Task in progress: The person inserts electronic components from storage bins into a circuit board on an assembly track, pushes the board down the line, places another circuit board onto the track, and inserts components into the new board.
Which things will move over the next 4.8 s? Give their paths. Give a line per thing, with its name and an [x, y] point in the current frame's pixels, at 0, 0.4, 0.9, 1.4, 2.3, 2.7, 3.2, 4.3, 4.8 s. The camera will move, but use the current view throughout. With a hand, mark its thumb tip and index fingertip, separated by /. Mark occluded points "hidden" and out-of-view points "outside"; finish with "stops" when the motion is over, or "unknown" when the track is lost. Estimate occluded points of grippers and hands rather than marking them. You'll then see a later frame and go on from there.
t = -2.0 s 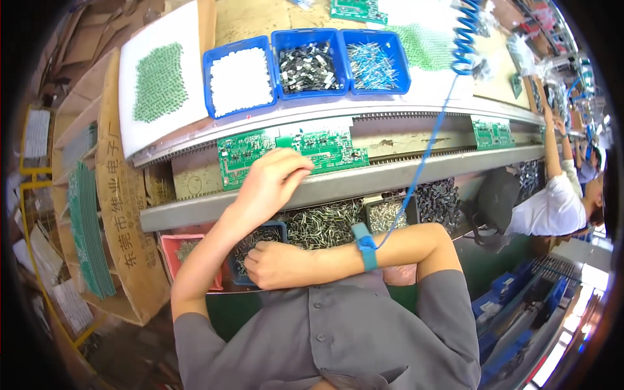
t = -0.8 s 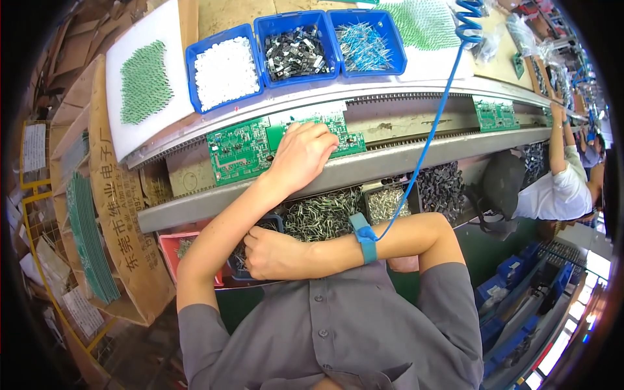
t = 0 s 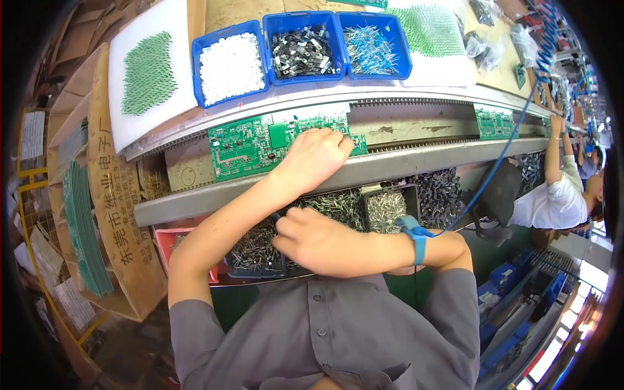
left hand: [335, 153]/[336, 149] [330, 158]/[332, 153] [257, 254]/[255, 239] [254, 249]/[258, 239] [254, 250]/[252, 244] [254, 249]/[249, 243] [250, 229]/[252, 220] [252, 143]/[247, 138] [249, 142]/[245, 138]
right hand: [296, 255]/[287, 245] [362, 152]/[352, 141] [346, 124]/[341, 117] [346, 123]/[341, 116] [347, 128]/[338, 124] [349, 131]/[336, 126] [396, 204]/[395, 195] [393, 222]/[394, 219] [392, 222]/[393, 218]

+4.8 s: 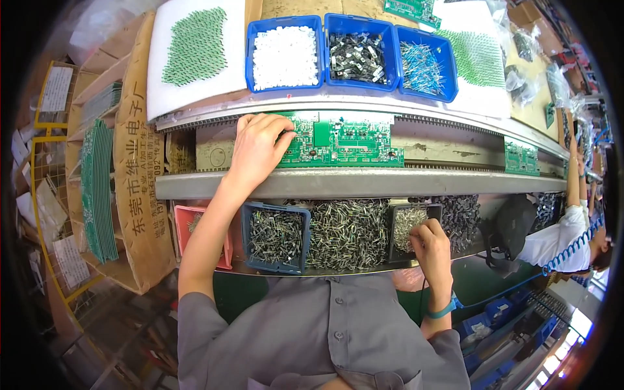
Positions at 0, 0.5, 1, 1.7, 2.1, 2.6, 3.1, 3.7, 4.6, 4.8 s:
left hand: [290, 135]/[288, 130] [291, 135]/[288, 129] [297, 134]/[292, 130] [292, 141]/[292, 134] [296, 140]/[299, 131] [393, 226]/[399, 210] [413, 234]/[413, 228] [411, 240]/[412, 236] [423, 238]/[422, 234] [423, 238]/[421, 234]

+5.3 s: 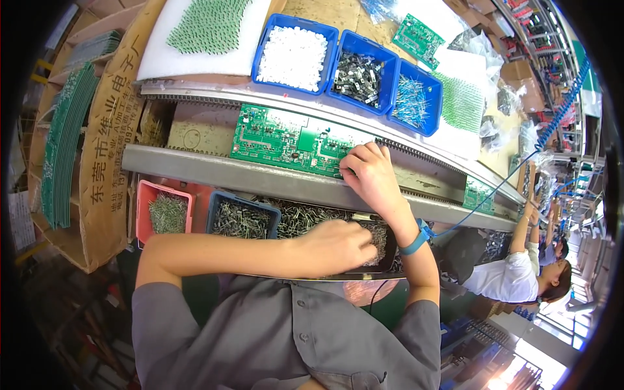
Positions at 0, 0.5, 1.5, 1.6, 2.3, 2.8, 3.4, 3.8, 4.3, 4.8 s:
left hand: [354, 256]/[357, 249] [243, 153]/[245, 147] [245, 155]/[250, 149] [245, 155]/[249, 149] [242, 164]/[253, 147] [307, 233]/[308, 224] [295, 217]/[295, 210] [257, 153]/[257, 147] [258, 153]/[256, 149] [248, 154]/[256, 146]
right hand: [346, 171]/[345, 168] [363, 205]/[363, 200] [375, 249]/[377, 247] [375, 249]/[378, 246] [375, 243]/[374, 236] [319, 232]/[322, 224] [310, 224]/[310, 215] [349, 178]/[348, 177] [343, 174]/[340, 172] [345, 172]/[344, 169]

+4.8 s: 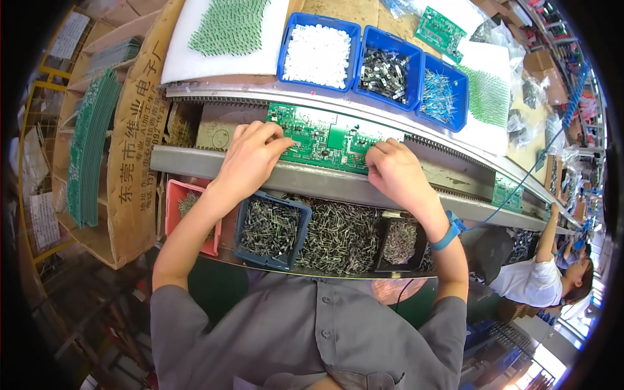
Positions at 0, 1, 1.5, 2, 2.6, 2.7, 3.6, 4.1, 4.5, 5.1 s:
green circuit board: [335, 142] [335, 142] [335, 142] [335, 142] [336, 143] [341, 144] [437, 168] [479, 177] [503, 193] [506, 194]
green circuit board: hidden hidden [83, 129] [86, 127] [86, 131] [88, 127] [98, 117] [201, 78] [339, 142] [339, 141]
left hand: [278, 153]/[286, 144] [141, 121]/[141, 101] [78, 157]/[62, 154] [83, 163]/[70, 153] [90, 174]/[73, 157] [91, 174]/[73, 156] [103, 155]/[81, 138] [174, 155]/[149, 98] [310, 174]/[325, 130] [314, 170]/[326, 133]
right hand: [375, 169]/[374, 167] [368, 161]/[369, 162] [368, 161]/[369, 163] [366, 179]/[352, 164] [285, 165]/[266, 141] [292, 166]/[273, 144] [383, 156]/[385, 157] [440, 172]/[437, 173] [479, 190]/[478, 189] [457, 171]/[454, 167]

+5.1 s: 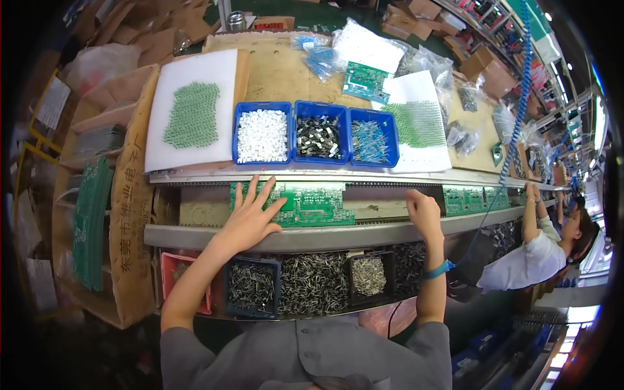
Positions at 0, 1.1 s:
left hand: [279, 231]/[282, 199] [199, 170]/[199, 166]
right hand: [409, 198]/[405, 195] [413, 147]/[414, 147]

